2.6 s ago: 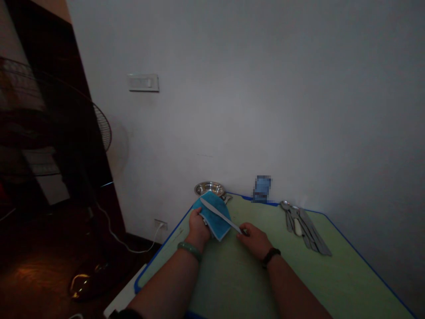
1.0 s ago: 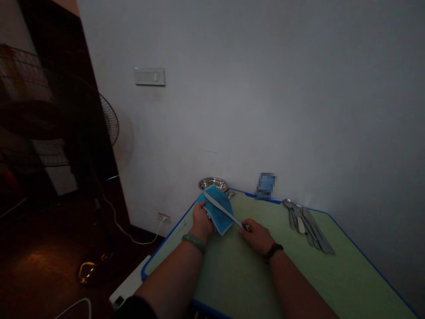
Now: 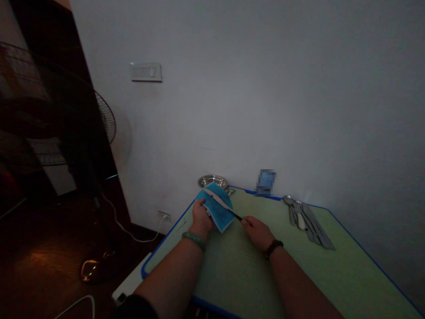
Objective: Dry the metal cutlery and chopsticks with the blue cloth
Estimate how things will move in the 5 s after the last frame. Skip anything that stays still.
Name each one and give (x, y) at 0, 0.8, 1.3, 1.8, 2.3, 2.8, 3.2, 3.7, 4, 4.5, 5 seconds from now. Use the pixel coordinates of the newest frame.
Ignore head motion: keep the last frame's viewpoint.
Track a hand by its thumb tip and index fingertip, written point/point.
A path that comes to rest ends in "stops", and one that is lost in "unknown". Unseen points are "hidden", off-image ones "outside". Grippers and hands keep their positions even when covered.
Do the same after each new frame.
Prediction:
right hand: (243, 221)/(240, 222) (241, 225)/(240, 219) (240, 227)/(237, 220) stops

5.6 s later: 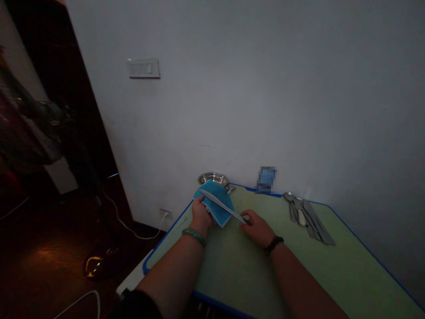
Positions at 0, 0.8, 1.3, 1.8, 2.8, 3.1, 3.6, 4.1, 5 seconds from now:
left hand: (205, 195)/(215, 191) (201, 196)/(205, 190) (202, 196)/(208, 191) (204, 197)/(209, 192) (209, 197)/(216, 193) stops
right hand: (243, 225)/(240, 218) (244, 225)/(243, 221) (242, 225)/(241, 222) (240, 226)/(241, 223) (240, 221)/(239, 222) (242, 218)/(242, 224) (244, 215)/(243, 222) (243, 217)/(243, 216) (241, 221)/(240, 219)

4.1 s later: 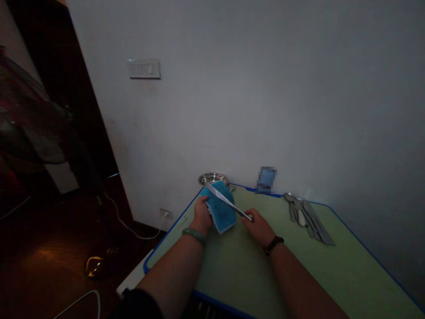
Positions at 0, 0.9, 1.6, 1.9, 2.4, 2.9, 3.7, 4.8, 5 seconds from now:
metal table knife: (228, 203) (228, 204) (229, 205) (235, 209) (239, 210) (243, 210) (263, 201) (312, 210) (315, 212)
right hand: (243, 217)/(243, 217) (241, 221)/(240, 219) (246, 221)/(246, 223) (254, 223)/(254, 226) (258, 225)/(259, 226) (262, 223)/(262, 225) (276, 216)/(277, 217) (320, 223)/(320, 225) (327, 227)/(326, 229)

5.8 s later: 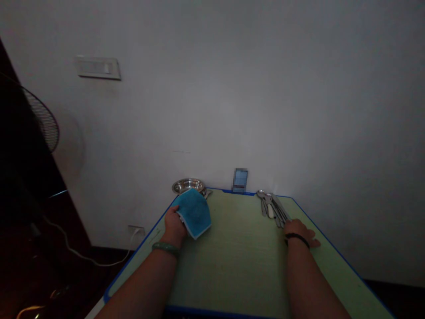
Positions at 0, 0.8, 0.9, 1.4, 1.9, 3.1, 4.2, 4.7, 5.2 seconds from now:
blue cloth: (194, 212) (192, 211) (189, 210) (185, 210) (188, 211) (195, 215) stops
metal table knife: hidden hidden hidden (205, 208) (205, 208) (223, 212) (226, 211) (229, 211) (214, 207)
left hand: (181, 206)/(188, 200) (179, 205)/(185, 199) (176, 205)/(180, 198) (173, 205)/(178, 197) (177, 207)/(185, 202) (183, 206)/(188, 203) stops
right hand: (289, 220)/(291, 225) (291, 223)/(289, 224) (291, 223)/(289, 223) (244, 217)/(241, 213) (205, 224)/(204, 218) (232, 224)/(235, 226) (236, 220)/(236, 221) (234, 217)/(235, 220) (225, 218)/(224, 219)

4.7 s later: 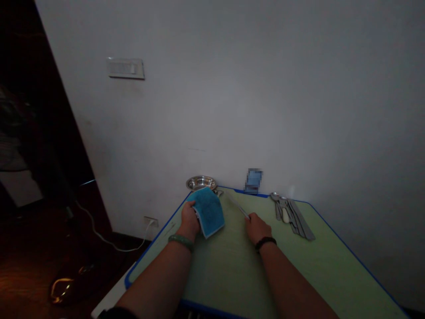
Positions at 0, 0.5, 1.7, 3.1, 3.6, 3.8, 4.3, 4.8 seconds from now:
metal table knife: (242, 210) (227, 205) (219, 209) (216, 212) stops
left hand: (197, 201)/(202, 198) (197, 202)/(201, 200) (193, 198)/(200, 195) (195, 200)/(202, 196) (198, 200)/(204, 199) (201, 199)/(207, 199) (206, 200)/(217, 198) (197, 199)/(204, 197)
right hand: (247, 217)/(248, 220) (237, 217)/(237, 218) (236, 224)/(232, 218) (234, 229)/(229, 218) (233, 227)/(228, 216) (232, 226)/(227, 215) (232, 223)/(231, 219) (231, 224)/(230, 221)

